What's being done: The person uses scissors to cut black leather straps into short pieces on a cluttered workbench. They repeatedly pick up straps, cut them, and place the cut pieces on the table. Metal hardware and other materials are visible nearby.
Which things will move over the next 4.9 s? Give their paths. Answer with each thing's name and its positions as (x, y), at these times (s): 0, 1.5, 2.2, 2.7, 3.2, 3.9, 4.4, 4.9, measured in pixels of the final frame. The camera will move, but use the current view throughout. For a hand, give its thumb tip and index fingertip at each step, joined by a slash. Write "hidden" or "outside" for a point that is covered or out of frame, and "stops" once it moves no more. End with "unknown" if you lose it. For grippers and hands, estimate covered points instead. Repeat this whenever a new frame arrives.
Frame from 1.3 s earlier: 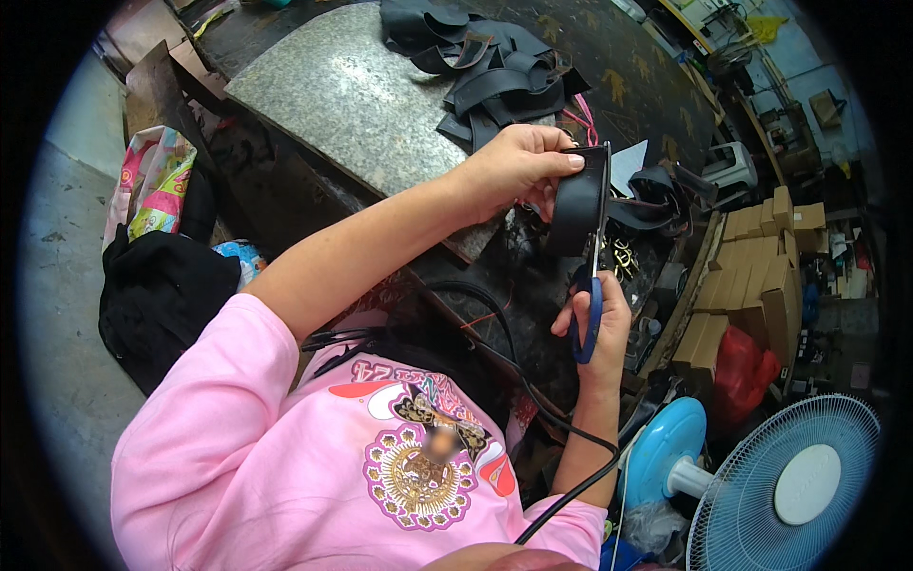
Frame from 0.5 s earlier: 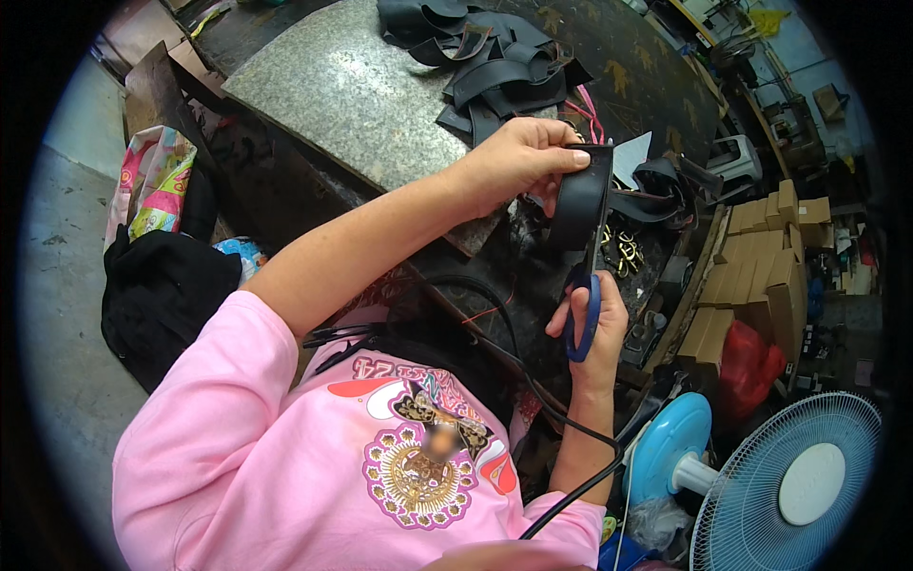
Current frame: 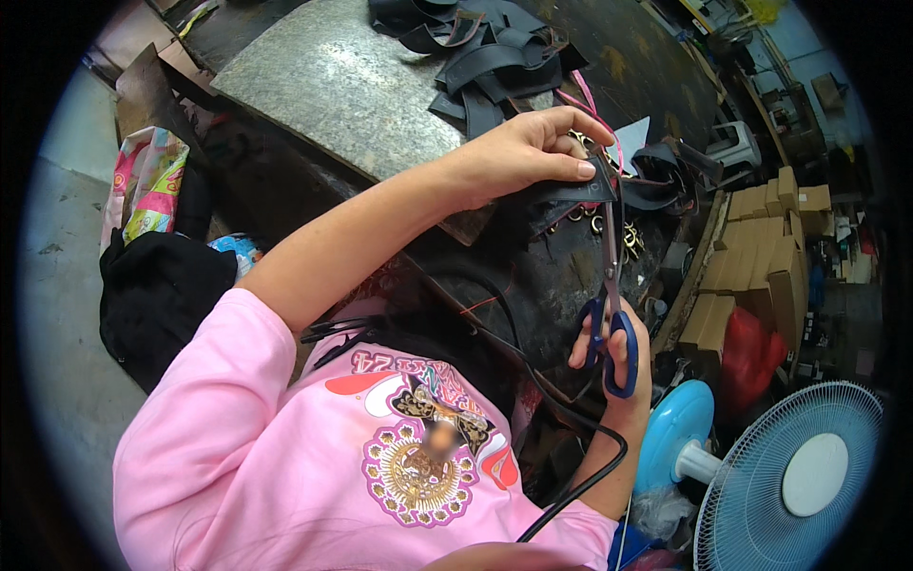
blue-handled scissors: (612, 283) (603, 291) (594, 276) (657, 189) (685, 220) (589, 202) stops
black leather strap: (559, 197) (558, 208) (556, 207) (572, 215) (611, 170) (530, 65) stops
left hand: (595, 177)/(611, 147) (590, 191)/(596, 149) (594, 195)/(594, 151) (593, 173)/(592, 147) (602, 239)/(586, 212) (553, 95)/(555, 100) (549, 98)/(548, 104) (557, 94)/(550, 93)
right hand: (625, 336)/(591, 316) (617, 346)/(587, 331) (604, 320)/(577, 313) (596, 220)/(621, 208) (622, 216)/(650, 218) (599, 236)/(571, 234) (597, 242)/(573, 242) (614, 244)/(579, 252)

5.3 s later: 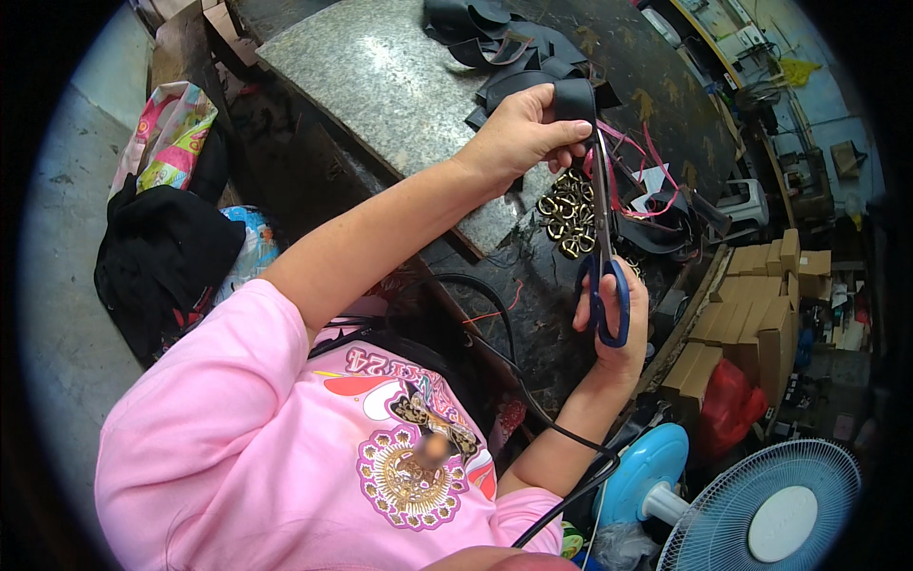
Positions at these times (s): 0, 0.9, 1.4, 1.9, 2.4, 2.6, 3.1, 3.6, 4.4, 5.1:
blue-handled scissors: (603, 240) (603, 243) (601, 234) (675, 245) (651, 245) (624, 232) (611, 301) (605, 298) (609, 294) (605, 309)
black leather strap: (573, 97) (575, 103) (573, 103) (613, 205) (587, 240) (579, 196) (597, 202) (593, 221) (592, 216) (578, 186)
left hand: (588, 128)/(583, 122) (591, 134)/(588, 130) (588, 133)/(588, 126) (587, 264)/(595, 258) (612, 200)/(612, 208) (606, 184)/(616, 182) (595, 194)/(595, 197) (599, 206)/(593, 206) (604, 202)/(599, 204) (612, 168)/(612, 169)
right hand: (614, 275)/(588, 279) (606, 274)/(585, 275) (606, 258)/(588, 270) (607, 258)/(638, 250) (586, 271)/(613, 253) (597, 269)/(593, 259) (622, 354)/(588, 339) (599, 335)/(580, 332) (620, 339)/(582, 332) (621, 362)/(581, 343)

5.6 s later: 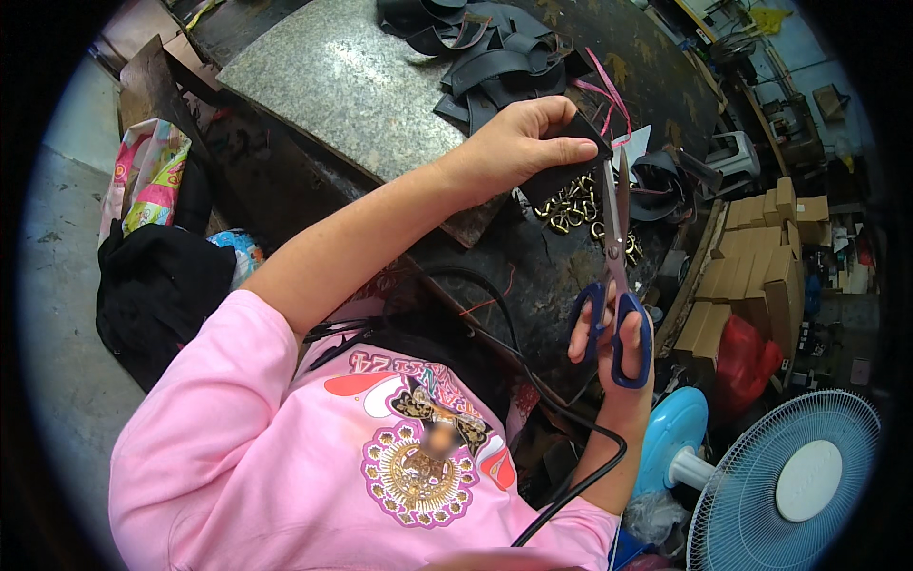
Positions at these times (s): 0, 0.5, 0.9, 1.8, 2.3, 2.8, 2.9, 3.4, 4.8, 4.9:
blue-handled scissors: (616, 266) (601, 247) (584, 211) (583, 199) (586, 212) (579, 216) (589, 209) (602, 294) (662, 277) (664, 276)
black leather strap: (561, 171) (564, 182) (554, 156) (557, 149) (550, 165) (555, 161) (560, 152) (574, 205) (582, 325) (584, 323)
left hand: (595, 150)/(594, 141) (590, 151)/(597, 140) (570, 113)/(583, 113) (567, 112)/(573, 109) (568, 110)/(570, 105) (563, 112)/(562, 104) (568, 114)/(570, 100) (607, 192)/(605, 150) (603, 302)/(611, 276) (606, 296)/(613, 273)
right hand: (640, 322)/(587, 306) (605, 295)/(580, 289) (594, 245)/(560, 252) (582, 222)/(561, 235) (598, 251)/(563, 243) (583, 239)/(562, 247) (604, 244)/(569, 246) (606, 352)/(575, 322) (595, 322)/(617, 289) (601, 318)/(626, 286)

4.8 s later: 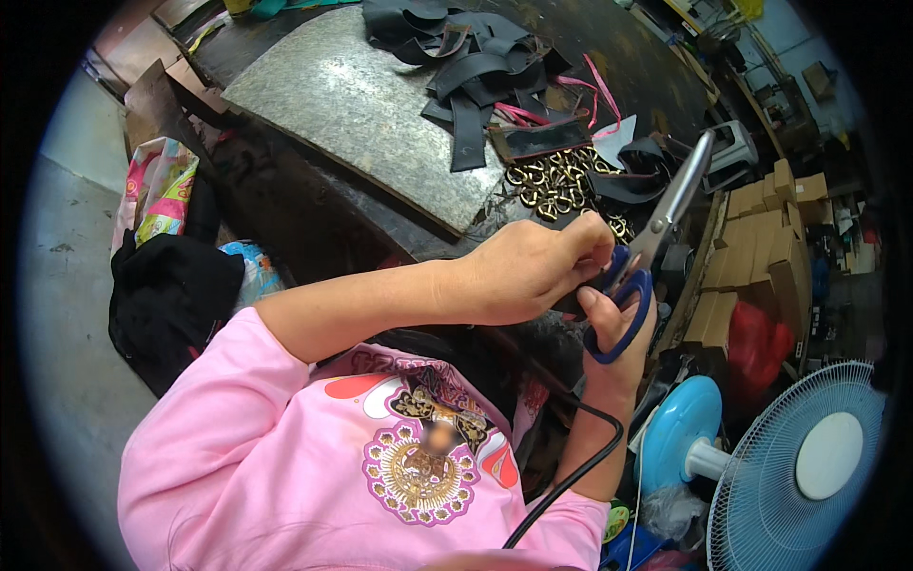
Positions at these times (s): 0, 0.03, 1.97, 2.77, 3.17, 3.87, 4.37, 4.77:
blue-handled scissors: (649, 244) (652, 243) (577, 300) (582, 311) (576, 293) (624, 198) (601, 164) (592, 166)
black leather strap: (573, 297) (575, 294) (531, 107) (544, 162) (539, 153) (511, 275) (498, 263) (533, 254)
left hand: (592, 271)/(597, 246) (593, 264)/(597, 240) (523, 192)/(519, 172) (510, 196)/(507, 183) (506, 204)/(506, 183) (518, 222)/(523, 218) (532, 205)/(543, 188) (536, 207)/(533, 200)
right hand: (586, 292)/(607, 261) (592, 288)/(616, 258) (595, 366)/(573, 340) (569, 367)/(593, 343) (565, 348)/(580, 332) (573, 240)/(597, 225) (546, 216)/(578, 190) (547, 209)/(580, 188)

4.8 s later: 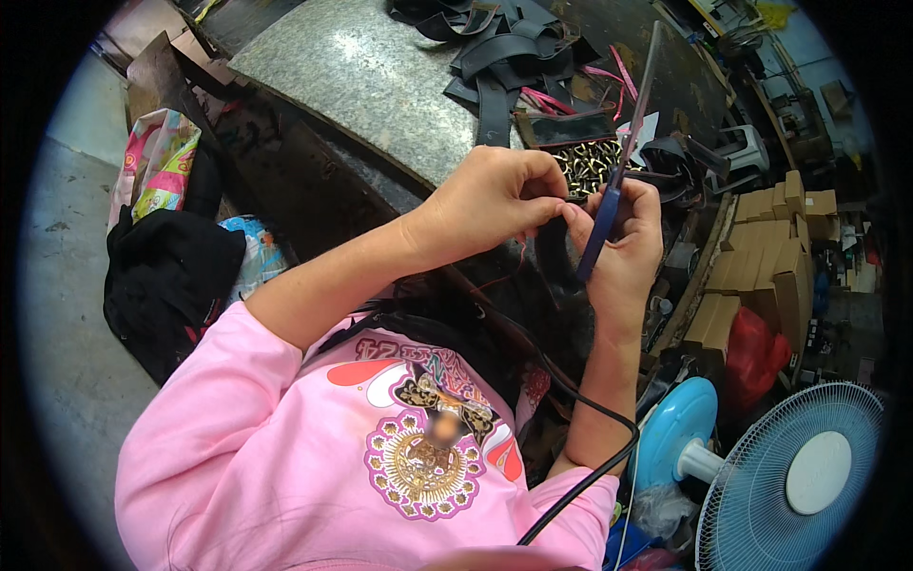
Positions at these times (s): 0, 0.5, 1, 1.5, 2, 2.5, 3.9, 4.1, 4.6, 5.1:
blue-handled scissors: (621, 168) (648, 166) (674, 197) (694, 221) (586, 263) (586, 281) (632, 272) (668, 233) (651, 196) (699, 250)
black leather strap: (553, 254) (553, 253) (576, 184) (569, 174) (502, 93) (530, 106) (564, 196) (561, 274) (521, 263) (551, 226)
left hand: (560, 206)/(557, 198) (568, 203)/(566, 201) (563, 226)/(569, 216) (573, 230)/(564, 229) (545, 151)/(541, 150) (548, 175)/(553, 155) (523, 195)/(535, 183) (534, 224)/(536, 222) (543, 195)/(565, 193) (532, 165)/(532, 158)
right hand: (571, 209)/(606, 191) (581, 203)/(613, 182) (595, 217)/(628, 204) (604, 231)/(646, 221) (580, 325)/(574, 299) (605, 347)/(581, 327) (632, 311)/(605, 304) (611, 267)/(632, 252) (579, 229)/(608, 210) (636, 284)/(668, 268)

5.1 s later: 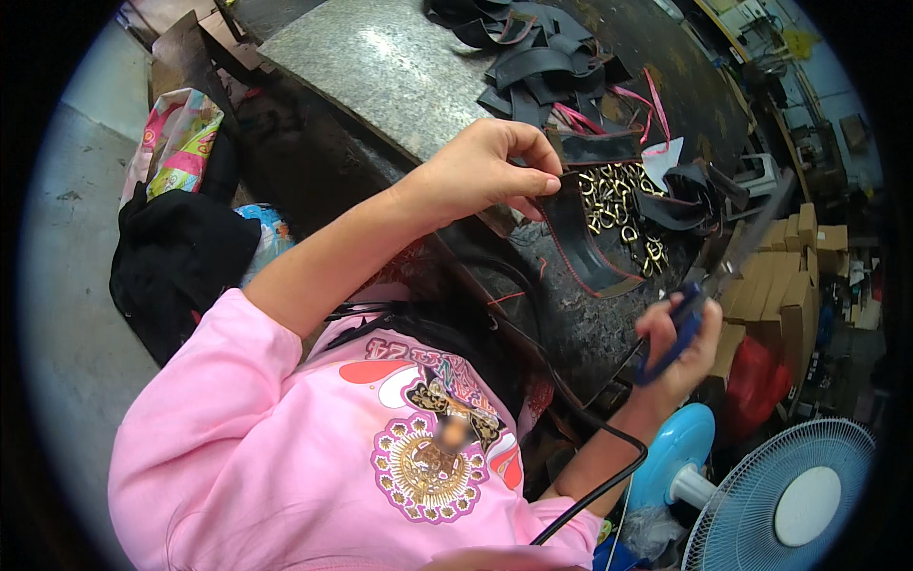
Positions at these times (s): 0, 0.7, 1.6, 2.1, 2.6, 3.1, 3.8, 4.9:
blue-handled scissors: (715, 281) (595, 293) (597, 295) (608, 298) (671, 313) (645, 291) (645, 305) (666, 244)
black leather strap: (573, 246) (626, 228) (632, 220) (634, 234) (610, 225) (600, 218) (591, 171) (567, 46)
left hand: (561, 183)/(561, 175) (572, 180)/(572, 177) (579, 187)/(578, 188) (578, 190)/(578, 191) (577, 211)/(588, 200) (570, 236)/(594, 227) (563, 216)/(580, 204) (564, 67)/(555, 16)
right hand: (652, 309)/(682, 296) (568, 333)/(615, 324) (571, 327)/(618, 321) (578, 332)/(618, 329) (638, 375)/(645, 338) (604, 307)/(639, 294) (622, 339)/(645, 334) (609, 261)/(638, 260)

